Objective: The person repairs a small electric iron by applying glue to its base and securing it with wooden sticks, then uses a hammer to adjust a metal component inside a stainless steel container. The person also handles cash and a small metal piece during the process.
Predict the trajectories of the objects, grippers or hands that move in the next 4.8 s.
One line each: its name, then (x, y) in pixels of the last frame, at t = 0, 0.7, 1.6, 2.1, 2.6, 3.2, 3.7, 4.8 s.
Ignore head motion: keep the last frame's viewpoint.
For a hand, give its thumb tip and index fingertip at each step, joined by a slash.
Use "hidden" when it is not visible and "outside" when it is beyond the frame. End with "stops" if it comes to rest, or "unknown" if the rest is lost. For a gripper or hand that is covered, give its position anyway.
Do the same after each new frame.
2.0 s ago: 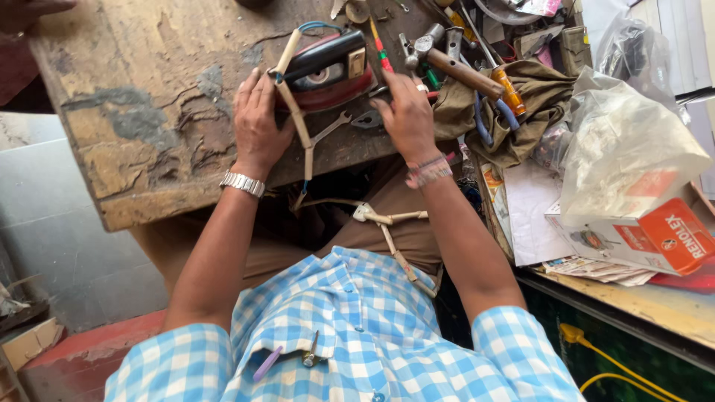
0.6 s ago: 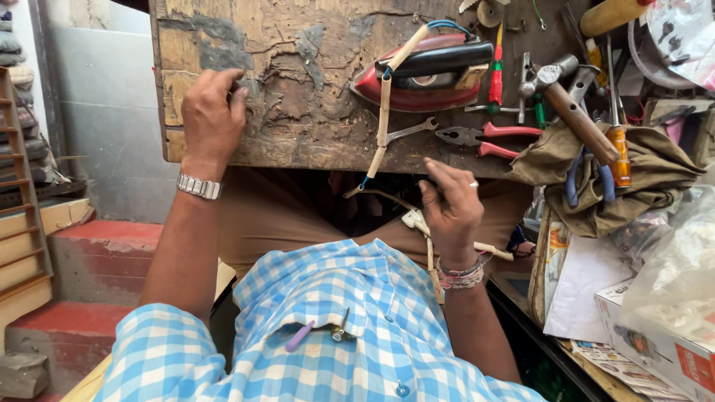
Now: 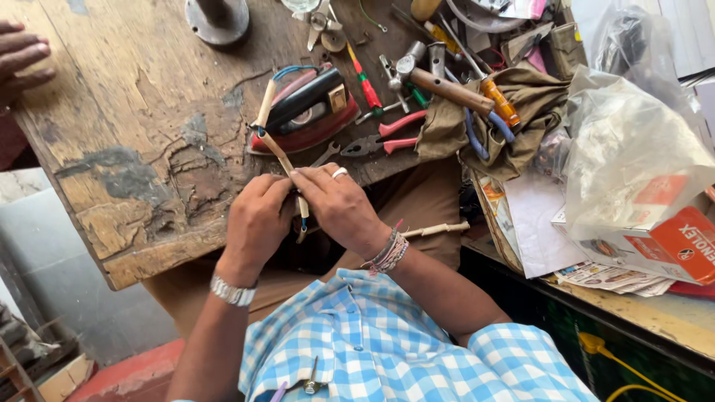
yellow squeeze bottle with red cap: (426, 7) outside (404, 6) (387, 33) (390, 30) (389, 30) (387, 33) outside
left hand: (291, 196)/(289, 183) (327, 56)/(323, 52) (316, 60)/(306, 53) (317, 62)/(305, 55) (318, 63)/(306, 56) (318, 59)/(308, 57) (319, 60)/(310, 58) (323, 60)/(316, 57)
right hand: (311, 194)/(295, 169) (428, 12)/outside (400, 31)/outside (393, 47)/(362, 21) (395, 47)/(369, 20) (389, 44)/(368, 18) (393, 45)/(368, 13) outside

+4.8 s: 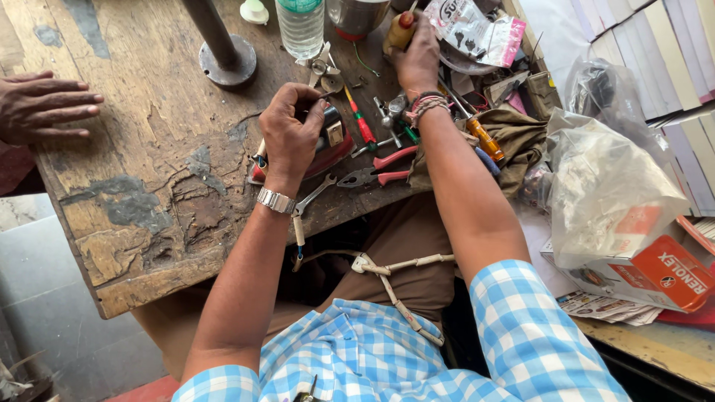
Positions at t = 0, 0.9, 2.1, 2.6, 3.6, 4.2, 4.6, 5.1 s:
small red electric iron with black handle and cord: (324, 143) (324, 143) (324, 143) (290, 157) (292, 153) (303, 145) (305, 144) (300, 141)
yellow squeeze bottle with red cap: (400, 32) (394, 46) stops
left hand: (322, 99)/(316, 97) (350, 158)/(343, 146) (241, 202)/(232, 201) (286, 191)/(246, 137) (286, 184)/(263, 145) (308, 158)/(277, 119) (310, 158)/(291, 120) (311, 155)/(292, 118)
right hand: (393, 45)/(419, 4) (358, 152)/(353, 135) (334, 184)/(332, 164) (317, 159)/(318, 148) (339, 161)/(341, 156) (329, 176)/(331, 167) (316, 170)/(315, 161) (303, 160)/(308, 146)

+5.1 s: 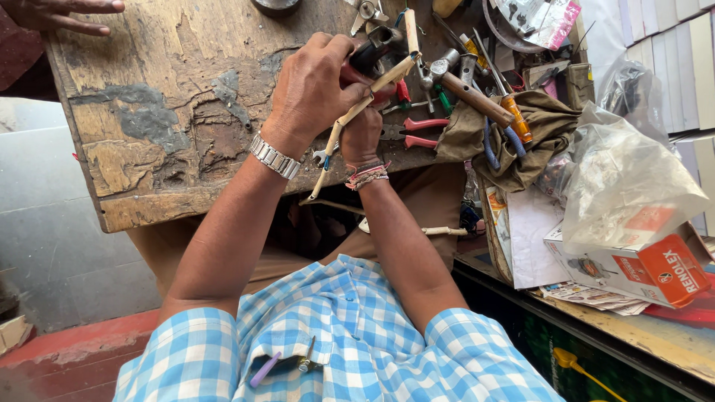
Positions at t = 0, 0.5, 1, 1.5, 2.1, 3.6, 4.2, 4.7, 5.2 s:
small red electric iron with black handle and cord: (369, 65) (373, 61) (377, 61) (377, 59) (377, 58) (377, 59) (375, 60) (357, 78) (340, 86)
left hand: (366, 89)/(356, 44) (368, 89)/(359, 42) (369, 89)/(360, 42) (371, 91)/(357, 47) (372, 87)/(363, 42) (371, 88)/(362, 43) (372, 87)/(363, 48) (337, 107)/(323, 65) (303, 117)/(300, 78)
right hand: (340, 102)/(348, 89) (340, 94)/(352, 82) (338, 93)/(353, 86) (340, 93)/(352, 85) (339, 91)/(353, 80) (340, 95)/(354, 84) (347, 94)/(354, 86) (372, 132)/(372, 117) (367, 116)/(392, 75)

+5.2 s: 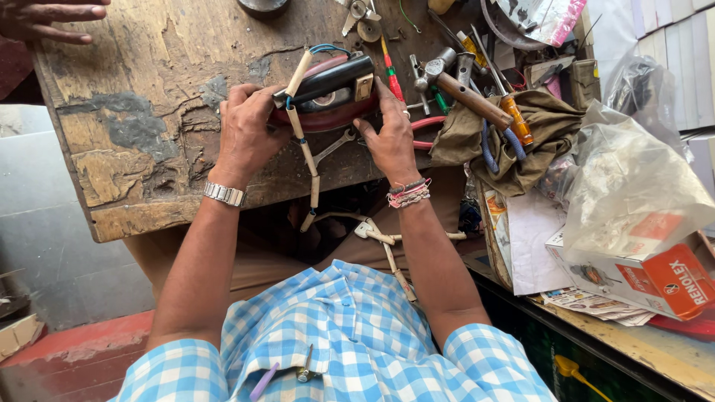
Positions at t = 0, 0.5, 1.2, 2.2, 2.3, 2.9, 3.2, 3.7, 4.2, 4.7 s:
left hand: (289, 126)/(284, 86) (292, 131)/(287, 92) (201, 125)/(192, 114) (285, 125)/(268, 106) (297, 130)/(263, 84) (302, 132)/(288, 85) (300, 134)/(285, 90) stops
right hand: (356, 122)/(381, 80) (367, 115)/(378, 79) (372, 132)/(375, 109) (341, 123)/(347, 115) (339, 105)/(346, 98) (322, 98)/(334, 106) (321, 94)/(332, 90) (320, 98)/(330, 102) (323, 98)/(332, 102) (344, 115)/(324, 93)

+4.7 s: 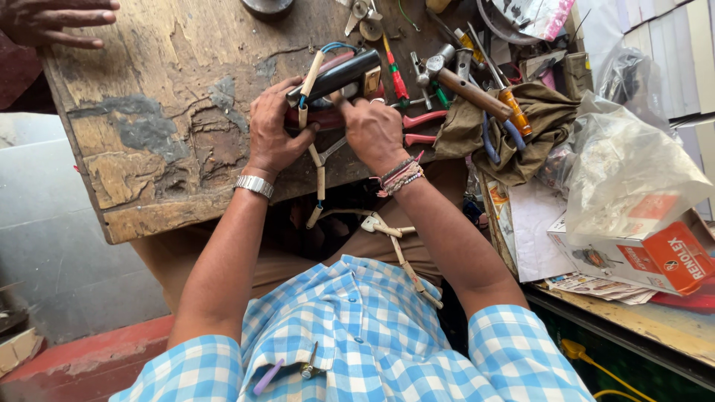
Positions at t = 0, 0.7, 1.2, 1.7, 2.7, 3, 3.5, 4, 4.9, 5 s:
small steel open-ended wrench: (334, 147) (334, 147) (334, 147) (334, 147) (334, 147) (334, 147) (334, 147) (334, 147) (334, 147) (329, 170)
left hand: (313, 128)/(301, 88) (312, 127)/(300, 86) (312, 128)/(301, 89) (313, 128)/(300, 88) (315, 127)/(300, 82) (315, 127)/(300, 82) (315, 126)/(302, 78) (315, 125)/(302, 77) (301, 131)/(289, 79) (269, 127)/(264, 78)
right hand: (354, 109)/(334, 88) (328, 94)/(341, 97) (331, 92)/(343, 96) (369, 96)/(376, 83) (334, 91)/(306, 62) (330, 95)/(307, 66) (328, 87)/(312, 72) (322, 83)/(313, 68) (341, 164)/(327, 153) (338, 159)/(326, 150)

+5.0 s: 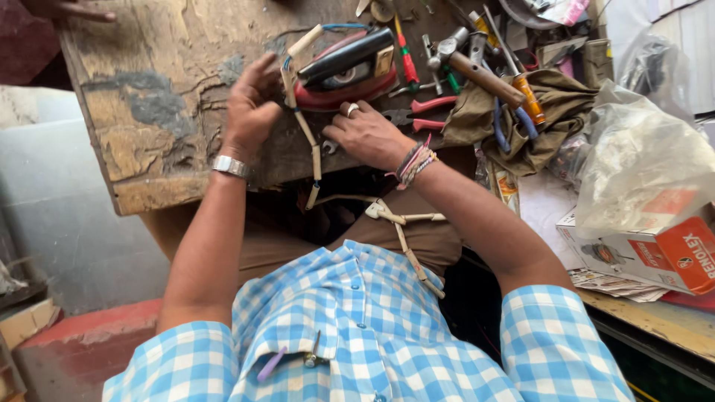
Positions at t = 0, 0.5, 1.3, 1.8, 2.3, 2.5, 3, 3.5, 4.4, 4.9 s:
small steel open-ended wrench: (331, 146) (333, 151) (348, 109) (381, 102) (364, 72) (363, 68) (343, 75) (368, 73) (338, 73) (362, 69)
left hand: (274, 104)/(270, 53) (314, 118)/(303, 73) (319, 112)/(313, 78) (327, 114)/(317, 67) (324, 111)/(312, 79) (325, 112)/(313, 79) (322, 105)/(315, 77) (322, 110)/(310, 78) (320, 97)/(315, 78) (324, 108)/(312, 75)
right hand: (343, 139)/(331, 129) (345, 155)/(336, 139) (348, 127)/(350, 118) (383, 120)/(380, 110) (383, 83)/(370, 69) (386, 78)/(371, 65) (334, 94)/(336, 96) (384, 88)/(374, 74) (318, 92)/(328, 95) (379, 91)/(364, 72)

